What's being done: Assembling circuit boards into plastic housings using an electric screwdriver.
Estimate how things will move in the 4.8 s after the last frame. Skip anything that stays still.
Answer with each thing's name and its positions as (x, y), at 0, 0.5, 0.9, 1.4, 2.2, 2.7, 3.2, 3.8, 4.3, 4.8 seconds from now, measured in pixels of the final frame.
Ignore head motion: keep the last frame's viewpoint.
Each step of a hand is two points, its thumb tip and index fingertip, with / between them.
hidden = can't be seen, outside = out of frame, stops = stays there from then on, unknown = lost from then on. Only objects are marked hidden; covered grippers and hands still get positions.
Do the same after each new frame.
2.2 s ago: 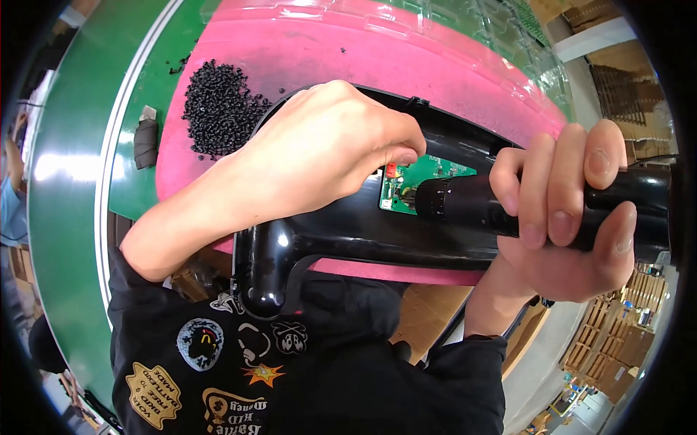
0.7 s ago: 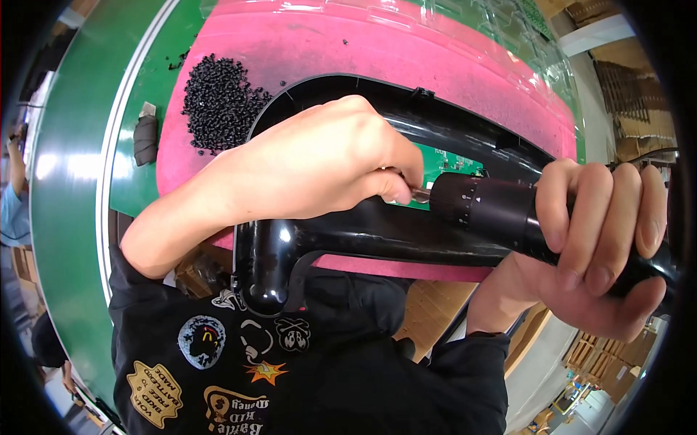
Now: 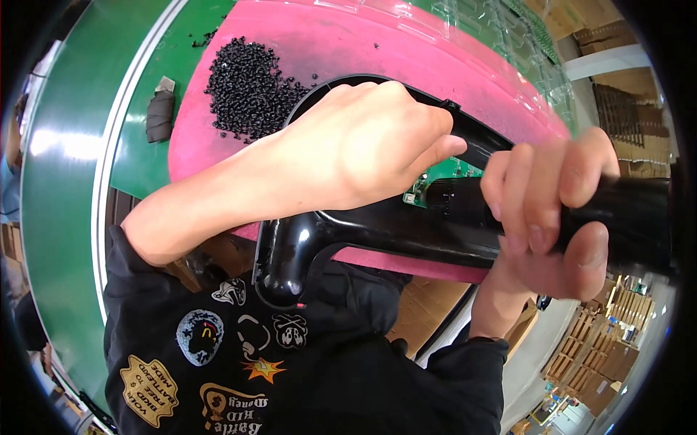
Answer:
black electric screwdriver: (550, 211) (556, 222) (555, 242) (579, 243) (577, 228) (541, 135) stops
black plastic housing: (397, 201) (397, 201) (397, 201) (397, 201) (397, 201) (424, 218) (477, 255) (31, 121) (52, 124) (33, 202)
left hand: (441, 150)/(415, 140) (412, 176)/(414, 154) (433, 190)/(439, 177) (384, 194)/(438, 150) (421, 108)/(456, 72) (394, 157)/(380, 138) (365, 230)/(399, 202) (33, 209)/(37, 178) (46, 160)/(59, 148) (52, 135)/(49, 109)
right hand: (602, 239)/(572, 174) (602, 248)/(567, 180) (648, 326)/(651, 279) (639, 249)/(628, 217) (621, 231)/(600, 194) (623, 208)/(614, 178) (557, 383)/(593, 382) (586, 343)/(626, 335) unknown

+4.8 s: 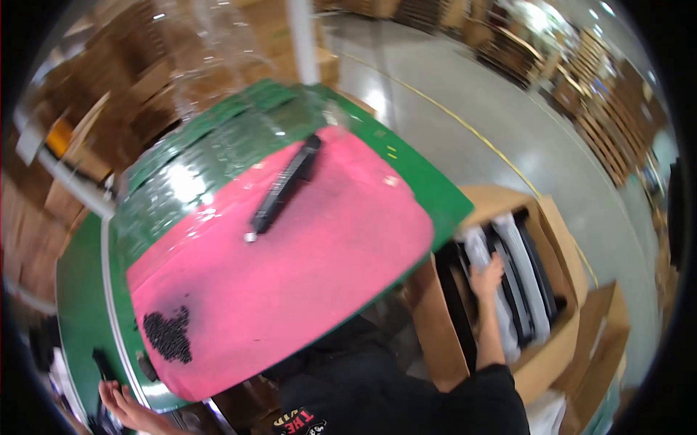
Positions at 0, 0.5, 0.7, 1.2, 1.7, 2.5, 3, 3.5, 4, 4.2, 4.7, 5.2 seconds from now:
black plastic housing: hidden (460, 297) (509, 270) (473, 243) (318, 289) (303, 304) (297, 298) stops
green circuit board: hidden hidden hidden hidden hidden hidden (173, 187) (259, 330) (281, 321) (275, 312) (269, 298) (269, 298)
left hand: (110, 392)/(100, 381) (123, 355)/(117, 344) (150, 327)/(151, 315) (262, 368)/(251, 332) (226, 328)/(217, 292) (228, 294)/(220, 292) (175, 271)/(146, 238) (247, 346)/(262, 330) (260, 355)/(251, 306) (254, 346)/(246, 303) (255, 334)/(241, 294) (255, 333)/(242, 294)
right hand: (474, 267)/(497, 253) (469, 309)/(472, 310) (536, 293)/(536, 293) (528, 238)/(525, 218) (414, 336)/(396, 299) (314, 105)/(297, 94) (228, 215)/(191, 178) (287, 305)/(268, 286) (323, 295)/(308, 282) (327, 318)/(297, 276) (315, 293)/(286, 261) (317, 292)/(288, 262)

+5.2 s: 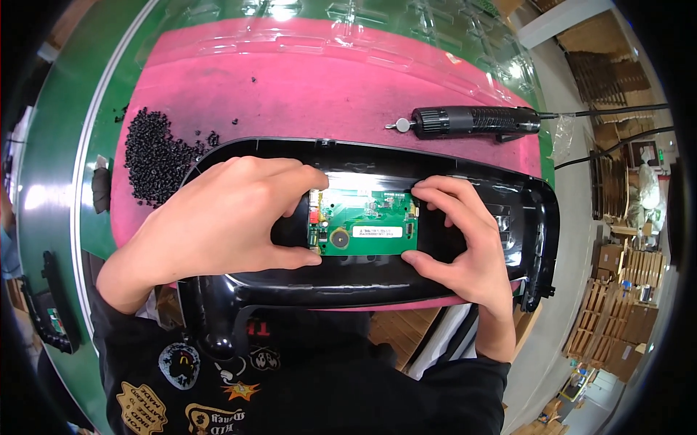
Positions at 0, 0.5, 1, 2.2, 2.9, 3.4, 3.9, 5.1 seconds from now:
black electric screwdriver: (474, 122) (474, 122) (474, 122) (532, 268) (524, 283) (535, 275) (551, 223) (530, 284)
small black screws: hidden hidden (214, 148) (319, 201) (328, 210) hidden hidden (349, 226)
left hand: (303, 251)/(327, 185) (304, 248)/(319, 182) (207, 147)/(210, 113) (307, 210)/(326, 199) (309, 217)/(319, 206) (309, 195)/(320, 179) (313, 246)/(325, 232) (317, 237)/(326, 216)
right hand: (416, 255)/(421, 196) (418, 256)/(425, 184) (531, 131)/(529, 110) unknown

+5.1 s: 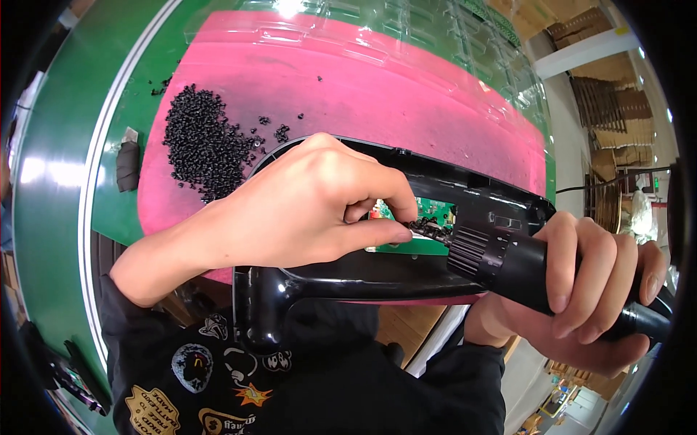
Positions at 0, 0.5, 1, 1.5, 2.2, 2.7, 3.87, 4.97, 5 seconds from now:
black electric screwdriver: (550, 277) (546, 273) (536, 227) (546, 200) (541, 283) (540, 293) (534, 281) (557, 313) (557, 312)
small black screws: (414, 226) (410, 217) hidden hidden (393, 220) hidden (387, 207) (405, 239) (407, 239)
left hand: (381, 234)/(395, 215) (375, 227)/(388, 208) (375, 172)/(379, 163) (375, 188)/(375, 172) (379, 223)/(381, 210) (378, 228)/(379, 213) (381, 212)/(393, 198) (382, 251)/(382, 228) (385, 250)/(384, 228)
right hand: (627, 363)/(644, 296) (612, 377)/(637, 284) (596, 238)/(558, 163) (514, 193)/(498, 148) (601, 364)/(619, 289) (567, 354)/(566, 255) (564, 329)/(547, 244) (601, 377)/(613, 307) (603, 379)/(616, 309)

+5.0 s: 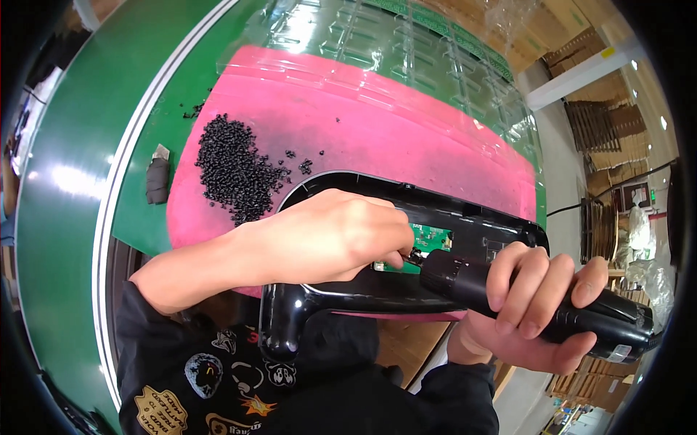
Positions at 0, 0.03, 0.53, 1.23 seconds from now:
black electric screwdriver: (534, 301) (533, 301) (550, 281) (559, 257)
left hand: (389, 267)/(390, 248) (392, 267)/(392, 247) (387, 239)/(400, 229) (360, 181)/(375, 165)
right hand: (582, 349)/(583, 292) (584, 350)/(586, 294) (571, 297)/(559, 254) (571, 264)/(541, 225)

